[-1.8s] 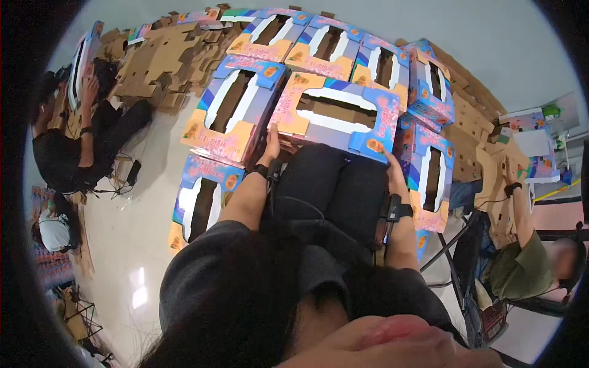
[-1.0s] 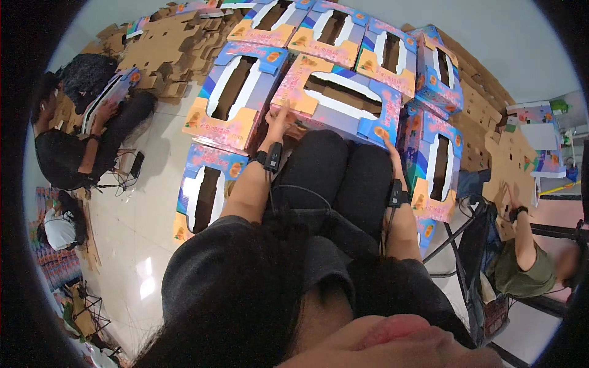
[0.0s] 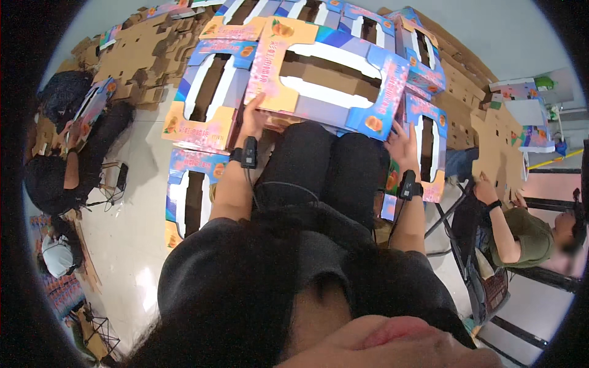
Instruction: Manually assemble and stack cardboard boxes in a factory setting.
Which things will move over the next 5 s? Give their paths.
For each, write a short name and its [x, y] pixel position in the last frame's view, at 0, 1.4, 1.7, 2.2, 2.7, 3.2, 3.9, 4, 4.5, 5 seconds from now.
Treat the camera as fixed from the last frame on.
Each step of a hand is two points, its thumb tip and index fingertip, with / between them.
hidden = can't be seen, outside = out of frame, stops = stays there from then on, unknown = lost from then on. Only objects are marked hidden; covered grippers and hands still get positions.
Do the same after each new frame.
colorful peach-print cardboard box: [329, 78] [339, 95] [337, 92] [332, 92] [323, 98] [321, 96] [328, 100] stops
left hand: [260, 94]/[266, 91] [277, 114]/[272, 89] [279, 115]/[271, 95] [272, 113]/[279, 113] [270, 112]/[276, 113] [271, 106]/[269, 113] [275, 105]/[272, 122] [274, 107]/[270, 123] [276, 106]/[270, 124] [279, 105]/[286, 125]
right hand: [412, 122]/[389, 118] [405, 108]/[393, 85] [390, 96]/[388, 78] [383, 122]/[377, 123] [370, 139]/[366, 131] [371, 128]/[363, 132] [377, 135]/[370, 134] [375, 137]/[371, 134] [377, 135]/[377, 138] [380, 135]/[378, 144]

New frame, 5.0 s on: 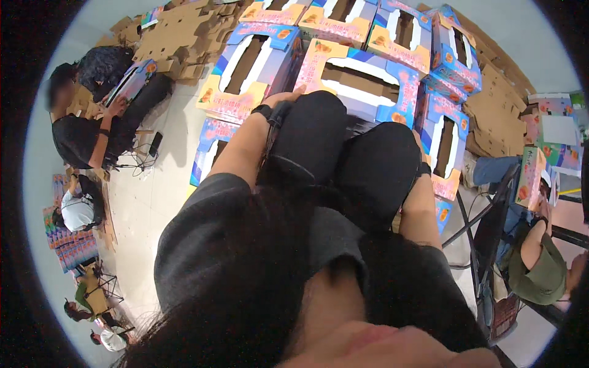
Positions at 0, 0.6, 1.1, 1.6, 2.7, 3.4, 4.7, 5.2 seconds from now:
left hand: [309, 83]/[314, 103] [310, 86]/[303, 106] [303, 87]/[294, 103] [306, 82]/[312, 96] [308, 83]/[312, 92] [300, 85]/[303, 94] [314, 85]/[301, 74] [314, 84]/[303, 72]
right hand: [411, 125]/[409, 137] [402, 125]/[410, 133] [403, 115]/[402, 121] [407, 119]/[400, 123] [406, 122]/[403, 128] [406, 119]/[398, 123] stops

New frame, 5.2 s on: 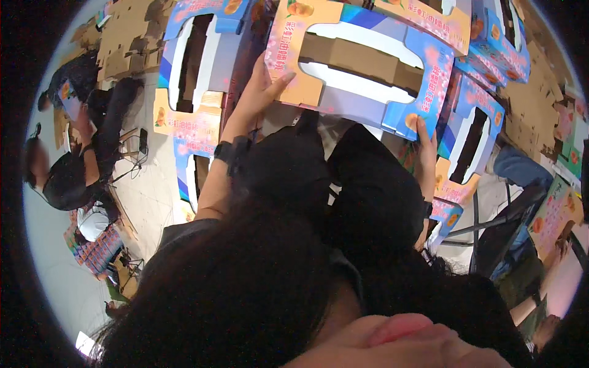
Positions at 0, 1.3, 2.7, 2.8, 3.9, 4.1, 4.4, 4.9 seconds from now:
left hand: [292, 74]/[278, 51] [268, 110]/[246, 76] [241, 184]/[228, 167] [241, 184]/[228, 167] [206, 109]/[193, 86] [205, 110]/[192, 87] [202, 111]/[191, 90] [187, 205]/[184, 179]
right hand: [423, 119]/[421, 115] [426, 154]/[420, 154] [453, 178]/[464, 178] [453, 177]/[464, 177] [443, 191]/[449, 189] [441, 192]/[446, 189] [438, 191]/[440, 189] [435, 196]/[435, 193]

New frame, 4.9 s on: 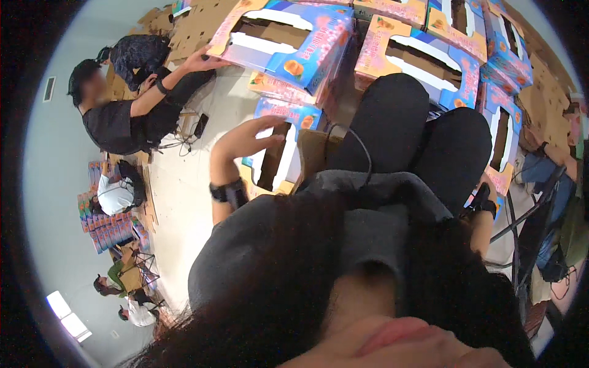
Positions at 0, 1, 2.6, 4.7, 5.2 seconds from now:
colorful peach-print cardboard box: [281, 39] [283, 39] [564, 173] [531, 147] [518, 129]
left hand: [279, 136]/[283, 114] [320, 68]/[297, 50] [476, 189]/[529, 159] [502, 89]/[494, 88] [488, 76]/[483, 81]
right hand: [481, 172]/[480, 174] [474, 165]/[471, 168] [532, 214]/[543, 185] [537, 198]/[533, 186] [514, 186]/[509, 180]

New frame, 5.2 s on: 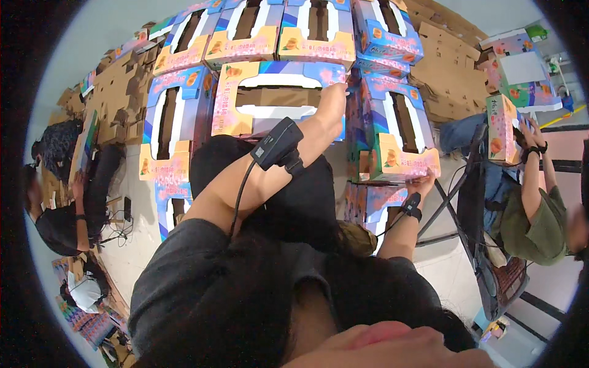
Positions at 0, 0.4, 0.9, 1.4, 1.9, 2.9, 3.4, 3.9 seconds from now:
colorful peach-print cardboard box: [279, 99] [279, 99] [279, 99] [279, 99] [280, 99] [310, 82] [433, 111] [404, 136]
colorful peach-print cardboard box: [396, 127] [393, 129] [390, 129] [388, 132] [386, 151] [386, 151] [386, 151] hidden
left hand: [346, 83]/[347, 87] [357, 88]/[356, 90] [361, 93]/[364, 97] [256, 25]/[270, 16] [233, 130]/[222, 124] [232, 83]/[238, 29] [395, 19]/[395, 20] [400, 169]/[401, 163]
right hand: [431, 169]/[424, 164] [394, 157]/[412, 151] [365, 162]/[393, 138] [366, 139]/[382, 127] [337, 115]/[332, 117] unknown

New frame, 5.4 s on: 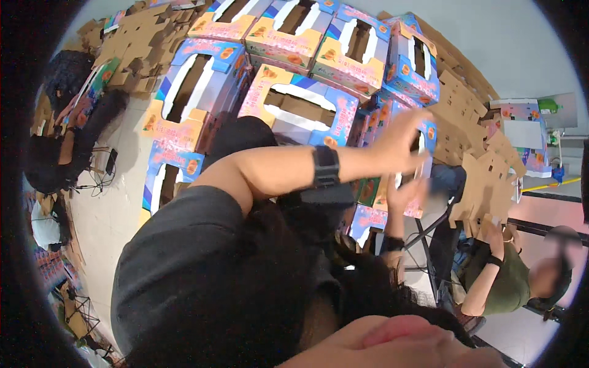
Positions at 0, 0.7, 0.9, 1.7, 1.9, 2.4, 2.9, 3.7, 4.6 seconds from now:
colorful peach-print cardboard box: [407, 155] [398, 133] [398, 133] [398, 133] [398, 133] hidden hidden hidden hidden
colorful peach-print cardboard box: [355, 46] [349, 31] [343, 28] [378, 23] [424, 92] [400, 199] [378, 162] [414, 169] [411, 162]
left hand: [421, 150]/[426, 115] [360, 118]/[358, 91] [361, 123]/[362, 102] [366, 80]/[324, 45] [392, 109]/[357, 68] [399, 134]/[390, 114] [373, 109]/[362, 106] [374, 165]/[363, 145] [345, 147]/[334, 135]
right hand: [393, 175]/[419, 168] [345, 82]/[354, 57] [344, 75]/[355, 55] [384, 124]/[392, 103] [416, 184]/[433, 162] [400, 244]/[407, 233] [408, 225]/[426, 220] [434, 218]/[427, 205] [424, 206]/[434, 219]

